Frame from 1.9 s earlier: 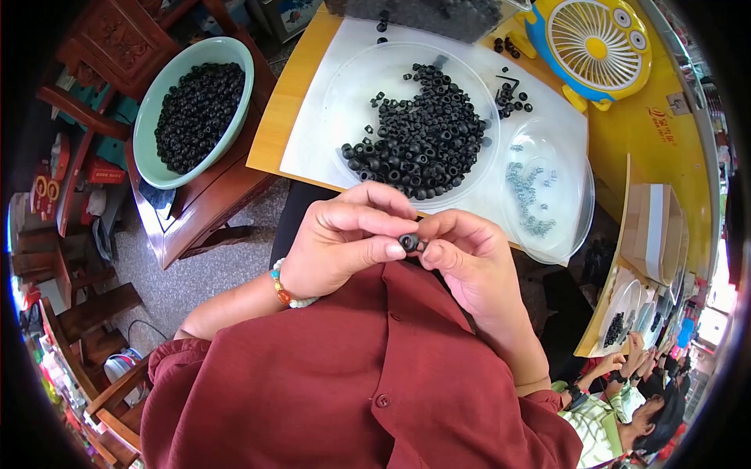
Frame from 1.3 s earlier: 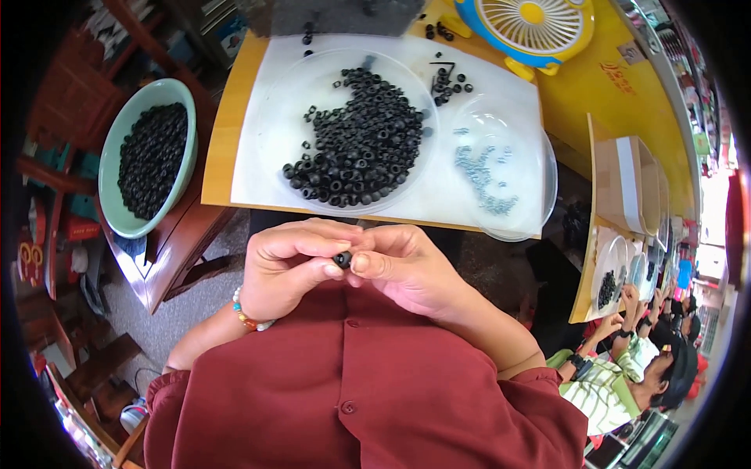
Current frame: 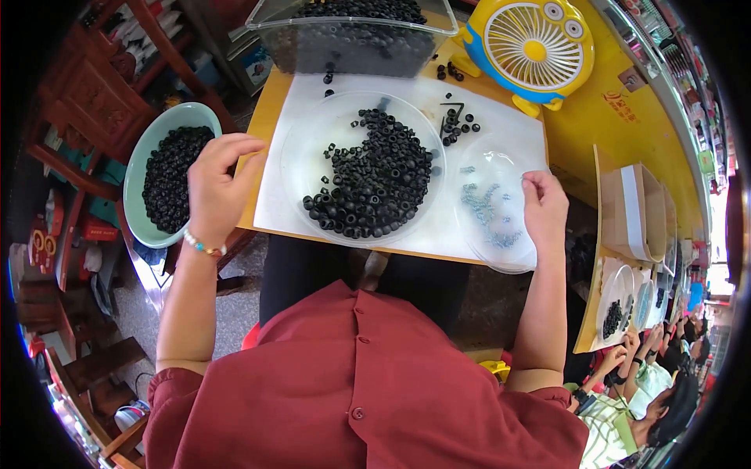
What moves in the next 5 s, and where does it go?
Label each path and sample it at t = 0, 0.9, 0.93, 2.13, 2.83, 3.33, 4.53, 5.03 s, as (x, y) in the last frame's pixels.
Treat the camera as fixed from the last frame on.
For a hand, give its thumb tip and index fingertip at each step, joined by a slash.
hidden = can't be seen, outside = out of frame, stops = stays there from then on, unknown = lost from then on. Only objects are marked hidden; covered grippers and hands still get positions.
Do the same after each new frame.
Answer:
black round cord-lock shell: hidden hidden hidden hidden (374, 242) (388, 276) (313, 228) (366, 255)
small metal spring: hidden hidden hidden (469, 223) (402, 256) (398, 272) hidden hidden
small black plastic plunger: hidden hidden hidden (315, 149) (315, 149) (315, 149) (332, 167) (386, 258)
left hand: (261, 155)/(261, 145) (325, 152)/(330, 145) (326, 152)/(330, 145) (332, 203)/(333, 195) (365, 245)/(378, 219) (385, 282)/(391, 260) (299, 230)/(311, 205) (351, 257)/(366, 233)
right hand: (532, 180)/(531, 176) (532, 216)/(531, 211) (529, 218)/(528, 213) (478, 221)/(477, 210) (417, 256)/(412, 241) (404, 281)/(411, 270) (351, 164)/(346, 158) (413, 247)/(404, 237)

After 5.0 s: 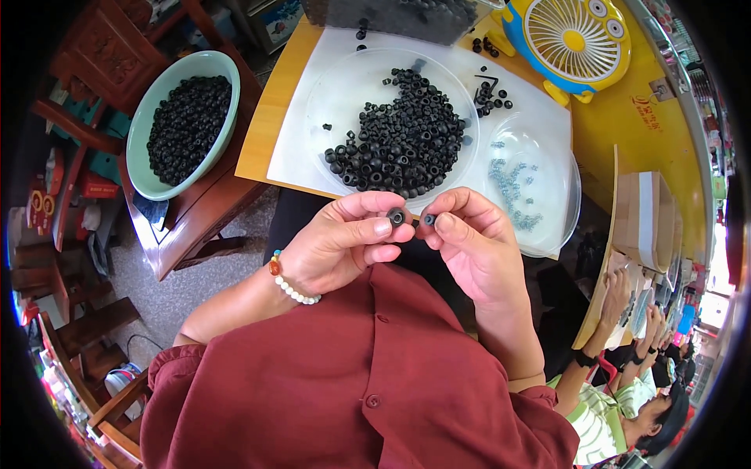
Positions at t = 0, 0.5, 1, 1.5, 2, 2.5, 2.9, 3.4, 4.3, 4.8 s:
black round cord-lock shell: (397, 217) (402, 227) (404, 235) (401, 244) (407, 259) (394, 262) (412, 261) (371, 233) hidden hidden
small black plastic plunger: (429, 219) (423, 236) (413, 239) (412, 245) (415, 259) hidden hidden hidden hidden hidden
left hand: (380, 218)/(399, 193) (389, 231)/(406, 207) (397, 244)/(407, 217) (398, 255)/(406, 233) (401, 276)/(409, 252) (391, 279)/(400, 253) (407, 279)/(416, 255) (371, 242)/(377, 222) (176, 125)/(175, 116) (204, 112)/(204, 106)
right hand: (451, 213)/(442, 201) (437, 242)/(438, 222) (420, 250)/(425, 231) (426, 248)/(421, 225) (425, 265)/(417, 245) (414, 264)/(402, 246) (425, 265)/(412, 250) (409, 256)/(394, 238) (532, 213)/(538, 199) (518, 215)/(520, 206)

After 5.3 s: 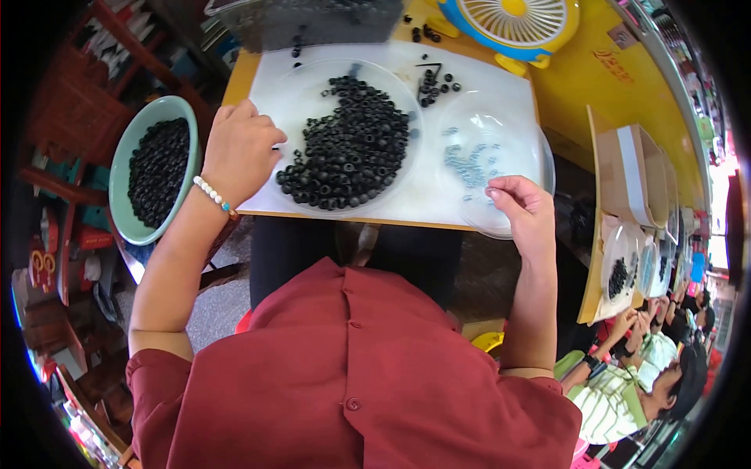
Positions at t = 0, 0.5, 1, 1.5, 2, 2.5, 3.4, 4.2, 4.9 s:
black round cord-lock shell: hidden hidden hidden (371, 228) (366, 233) (369, 252) (296, 234) (351, 239) (345, 243)
small metal spring: (489, 191) (499, 196) (457, 210) (390, 236) (390, 239) hidden hidden hidden hidden
small black plastic plunger: (273, 156) (273, 156) (273, 156) (273, 156) (273, 156) (273, 156) (278, 158) (364, 247) (353, 245)
left hand: (281, 144)/(285, 138) (295, 156)/(297, 153) (309, 178)/(312, 170) (366, 237)/(371, 210) (356, 242)/(367, 213) (366, 260)/(372, 242) (288, 241)/(297, 222) (337, 241)/(351, 220) (342, 250)/(345, 229)
right hand: (499, 191)/(498, 183) (510, 194)/(504, 187) (470, 212)/(468, 199) (406, 237)/(403, 222) (402, 242)/(400, 226) (386, 250)/(391, 243) (293, 150)/(298, 146) (382, 245)/(379, 232) (369, 240)/(365, 235)

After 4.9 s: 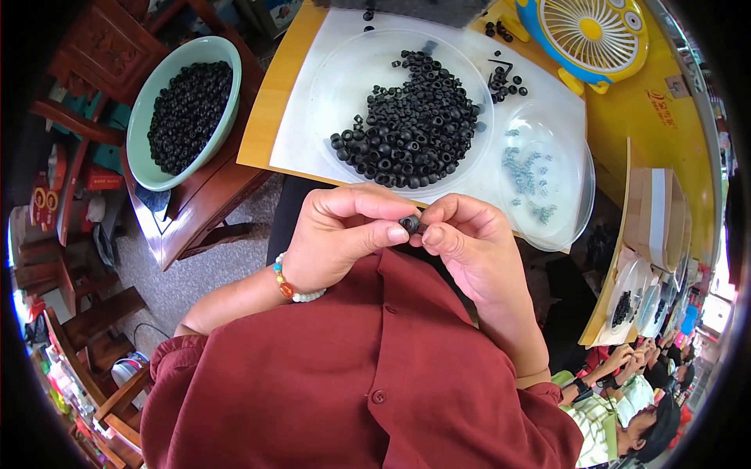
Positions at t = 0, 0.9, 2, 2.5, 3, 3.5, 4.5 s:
black round cord-lock shell: (408, 224) (304, 148) hidden hidden hidden hidden hidden
black round cord-lock shell: hidden hidden hidden hidden hidden (413, 134) (405, 164)
small metal spring: hidden hidden hidden (571, 198) (521, 202) (484, 202) hidden
left hand: (402, 231)/(412, 209) (293, 151)/(296, 135) (353, 111)/(358, 106) (359, 118)/(361, 116) (412, 146)/(411, 138) (414, 144)/(417, 129) (395, 165)/(411, 146)
right hand: (435, 226)/(430, 220) (457, 219)/(448, 204) (572, 191)/(575, 187) (578, 198)/(578, 191) (530, 210)/(532, 193) (497, 203)/(495, 192) (426, 163)/(418, 158)

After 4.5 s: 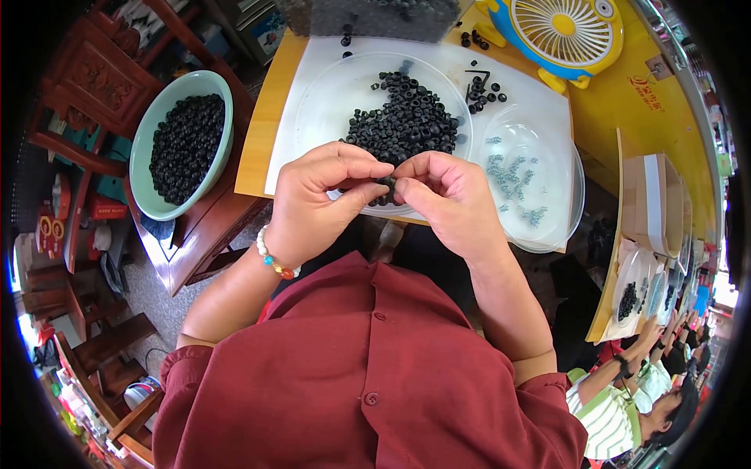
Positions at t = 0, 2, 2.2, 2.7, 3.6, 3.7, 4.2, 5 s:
black round cord-lock shell: (386, 184) (399, 228) (373, 222) (358, 234) (369, 224) (380, 229) (391, 241) (392, 263)
small black plastic plunger: hidden hidden hidden hidden (411, 208) (410, 225) (404, 244) (401, 266)
left hand: (378, 185)/(390, 167) (394, 232)/(408, 214) (358, 220)/(381, 207) (343, 233)/(369, 217) (358, 230)/(373, 207) (367, 234)/(381, 211) (384, 247)/(396, 221) (390, 277)/(396, 254)
right hand: (407, 181)/(400, 177) (421, 228)/(431, 221) (433, 215)/(431, 203) (383, 139)/(380, 133) (420, 202)/(412, 189) (426, 223)/(419, 206) (419, 249)/(418, 230) (412, 267)/(400, 257)

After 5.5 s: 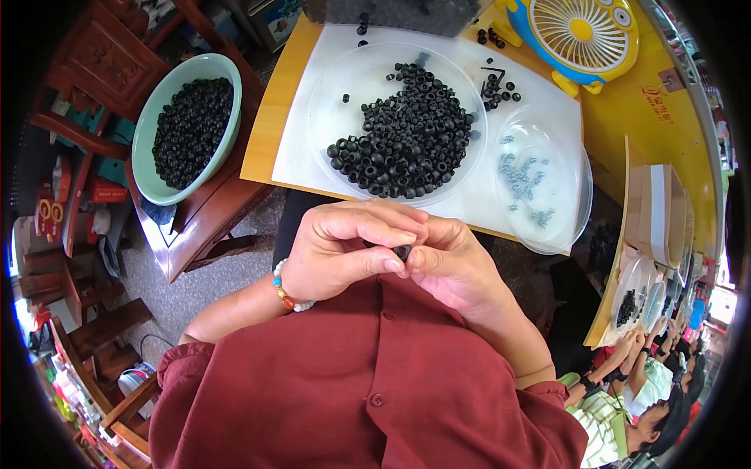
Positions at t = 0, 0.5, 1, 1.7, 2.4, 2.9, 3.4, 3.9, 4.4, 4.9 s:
black round cord-lock shell: hidden hidden hidden hidden (415, 220) (411, 235) (366, 202) (375, 199) (406, 221) (410, 228)
small metal spring: hidden hidden hidden (537, 191) (435, 227) hidden hidden hidden hidden hidden
small black plastic plunger: (345, 98) (345, 98) (345, 98) (345, 98) (345, 98) (345, 98) (368, 121) (398, 151) (432, 226) (423, 234)
left hand: (398, 263)/(408, 243) (190, 113)/(187, 99) (284, 118)/(286, 108) (346, 136)/(358, 133) (402, 221)/(418, 195) (398, 237)/(412, 218) (352, 203)/(365, 178) (358, 201)/(372, 175) (389, 220)/(410, 195) (396, 230)/(415, 208)
right hand: (417, 251)/(407, 247) (504, 201)/(498, 190) (560, 191)/(562, 185) (546, 195)/(549, 183) (446, 236)/(448, 219) (420, 242)/(428, 223) (360, 93)/(361, 88) (409, 154)/(406, 139) (446, 230)/(444, 211) (434, 238)/(433, 222)

